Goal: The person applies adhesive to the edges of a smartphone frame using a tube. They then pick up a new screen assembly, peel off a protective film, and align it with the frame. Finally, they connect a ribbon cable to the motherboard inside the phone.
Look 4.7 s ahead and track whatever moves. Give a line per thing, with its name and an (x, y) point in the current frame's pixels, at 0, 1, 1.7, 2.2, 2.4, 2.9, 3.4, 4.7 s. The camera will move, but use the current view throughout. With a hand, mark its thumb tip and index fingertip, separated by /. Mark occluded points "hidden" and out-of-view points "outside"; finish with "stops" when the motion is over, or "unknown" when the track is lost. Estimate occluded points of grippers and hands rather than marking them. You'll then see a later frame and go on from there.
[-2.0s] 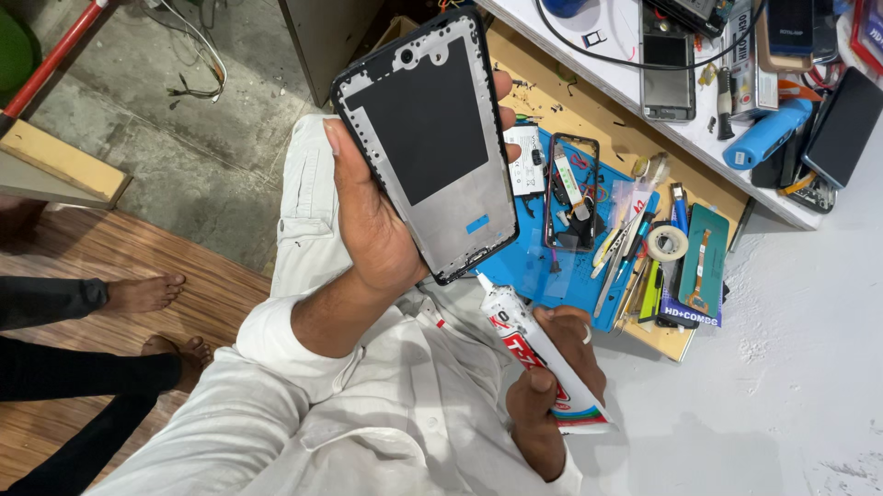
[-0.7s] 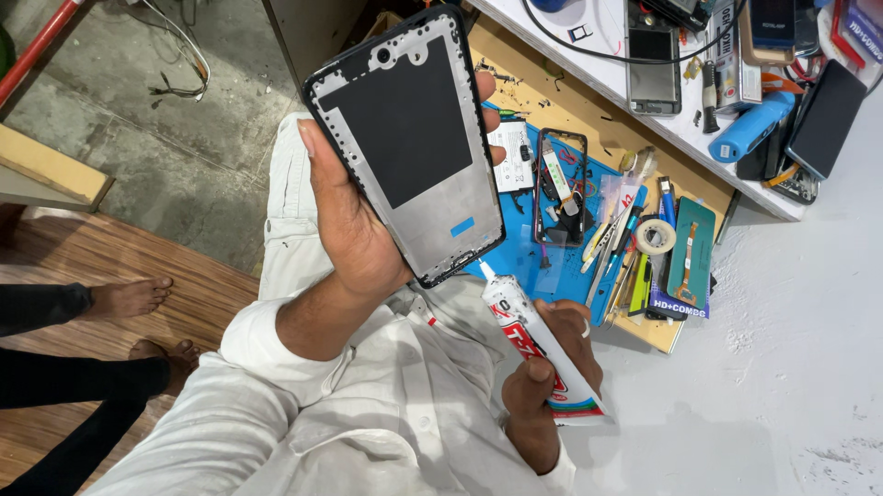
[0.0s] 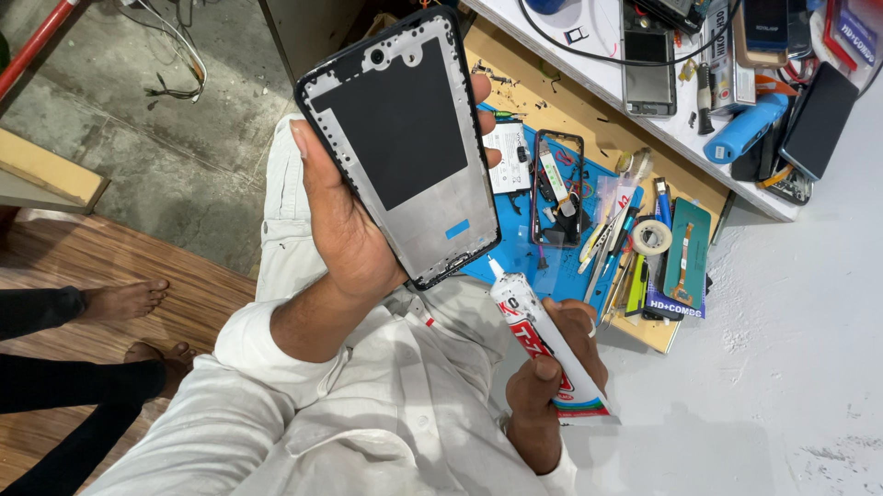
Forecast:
black and silver smartphone frame: (404, 152) (399, 150) (406, 154) (435, 162) (439, 165) (440, 165) (433, 175) (438, 182)
white and red T-7000 glue tube: (546, 344) (545, 339) (553, 344) (541, 360) (530, 360) stops
left hand: (290, 134)/(425, 85) (286, 117)/(424, 79) (312, 77)/(439, 69) (402, 63)/(486, 92) (414, 73)/(483, 87) (413, 73)/(490, 94) (408, 78)/(487, 92) (421, 86)/(492, 113)
right hand: (550, 356)/(547, 302) (545, 351)/(550, 299) (559, 356)/(553, 302) (550, 379)/(535, 314) (531, 384)/(528, 311) (529, 383)/(526, 311) (529, 371)/(527, 306) (531, 375)/(525, 309)

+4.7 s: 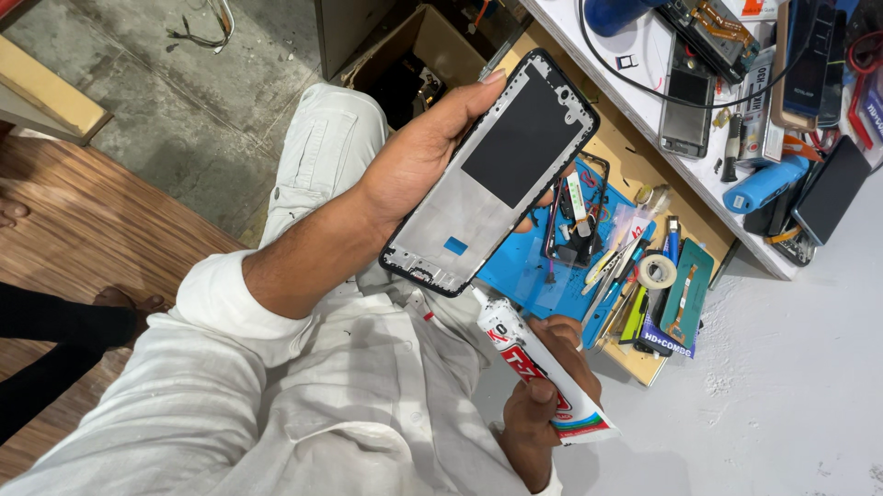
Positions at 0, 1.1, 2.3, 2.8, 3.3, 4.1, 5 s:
black and silver smartphone frame: (488, 176) (488, 181) (488, 188) (486, 192) (485, 197) (484, 203) (481, 208)
white and red T-7000 glue tube: (542, 369) (552, 361) (561, 358) stops
left hand: (494, 78)/(556, 118) (487, 87)/(549, 122) (491, 96)/(552, 124) (495, 102)/(555, 130) (493, 107)/(549, 131) (496, 113)/(550, 129) (490, 122)/(547, 141)
right hand: (544, 383)/(539, 317) (556, 372)/(548, 314) (568, 370)/(557, 313) (556, 371)/(554, 310) (559, 373)/(550, 312) (567, 366)/(558, 310) (564, 366)/(555, 310)

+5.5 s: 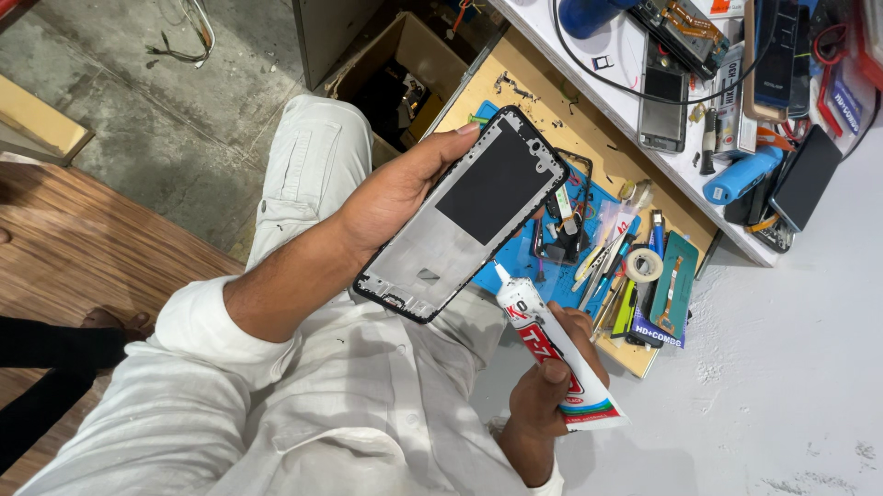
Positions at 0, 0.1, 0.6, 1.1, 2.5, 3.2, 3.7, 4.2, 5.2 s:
black and silver smartphone frame: (462, 215) (460, 217) (458, 220) (459, 223) (455, 235) (449, 240) (446, 244) (447, 248) (444, 254)
white and red T-7000 glue tube: (555, 353) (550, 357) (558, 350) (560, 347) (567, 348) (572, 347) (576, 349) (586, 344) (593, 342)
left hand: (468, 134)/(523, 146) (469, 135)/(525, 148) (466, 137)/(524, 154) (468, 141)/(524, 159) (469, 154)/(509, 166) (461, 162)/(498, 172) (460, 169)/(499, 182) (459, 175)/(497, 192) (459, 180)/(496, 202)
right hand: (559, 366)/(550, 307) (555, 362)/(546, 307) (563, 361)/(554, 306) (566, 357)/(561, 303) (571, 354)/(565, 301) (576, 359)/(573, 304) (581, 359)/(576, 304) (594, 354)/(596, 308) (602, 353)/(605, 306)

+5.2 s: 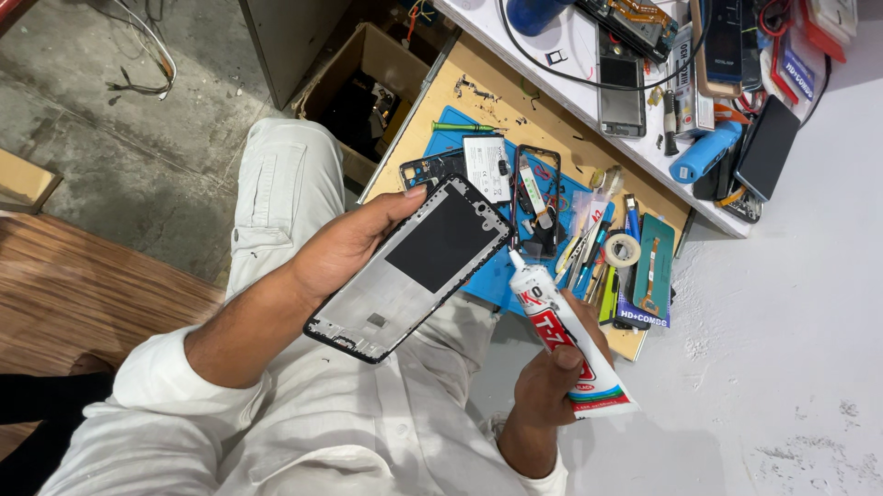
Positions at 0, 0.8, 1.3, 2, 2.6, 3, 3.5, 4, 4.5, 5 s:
black and silver smartphone frame: (408, 269) (408, 275) (411, 280) (412, 277) (437, 303) (442, 302) (444, 301) stops
white and red T-7000 glue tube: (566, 338) (571, 334) (563, 332) (563, 337) (553, 336) (555, 335) (553, 336) (544, 331) stops
left hand: (413, 194)/(454, 211) (412, 201)/(452, 212) (415, 204)/(454, 217) (416, 200)/(455, 211) (425, 225)/(475, 237) (427, 231)/(474, 244) (429, 234)/(473, 245) (433, 241)/(474, 251) stops
right hand: (573, 348)/(575, 300) (574, 343)/(580, 297) (568, 338)/(568, 288) (564, 347)/(566, 296) (548, 346)/(561, 296) (552, 341)/(565, 293) (550, 335)/(558, 293) (540, 337)/(548, 291) stops

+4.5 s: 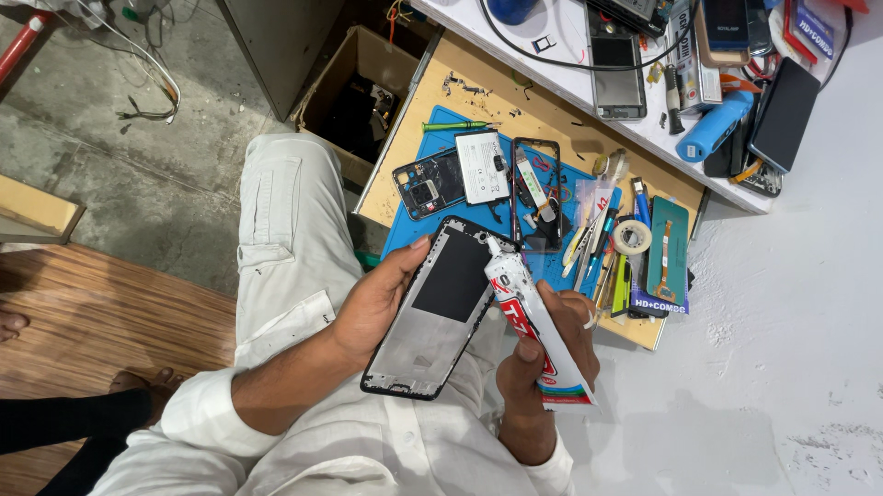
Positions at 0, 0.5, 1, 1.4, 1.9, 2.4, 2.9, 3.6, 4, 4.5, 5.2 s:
right hand: (530, 335)/(543, 286) (534, 338)/(546, 286) (526, 337)/(538, 285) (518, 331)/(533, 284) (510, 333)/(529, 285) (515, 332)/(531, 286) (541, 351)/(543, 298) (528, 340)/(538, 293) (523, 337)/(536, 291) (530, 339)/(542, 294) (532, 340)/(544, 295)

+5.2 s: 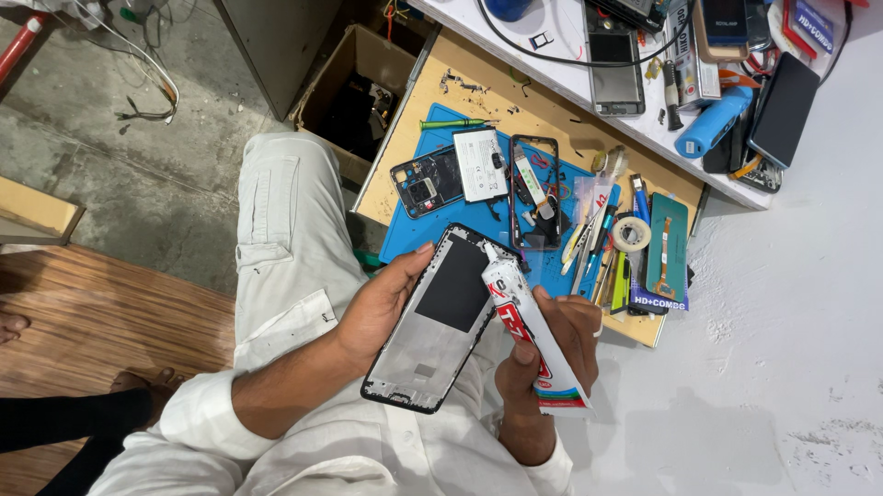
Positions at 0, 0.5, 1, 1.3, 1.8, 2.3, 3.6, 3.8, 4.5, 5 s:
white and red T-7000 glue tube: (534, 335) (543, 343) (621, 314) (621, 327) (615, 331) (611, 330) (596, 337) (603, 324) (632, 317) (589, 352)
left hand: (425, 249)/(465, 258) (424, 248)/(468, 258) (417, 234)/(483, 253) (416, 230)/(482, 250) (419, 228)/(486, 249) (419, 229)/(487, 250) (407, 239)/(463, 246) (407, 241)/(466, 250) (407, 231)/(474, 249) (414, 243)/(467, 253)
right hand: (528, 338)/(541, 293) (540, 352)/(552, 300) (663, 348)/(609, 297) (627, 348)/(621, 296) (626, 349)/(616, 296) (642, 351)/(612, 294) (599, 348)/(602, 297) (613, 331)/(618, 285) (628, 324)/(657, 281) (588, 357)/(600, 304)

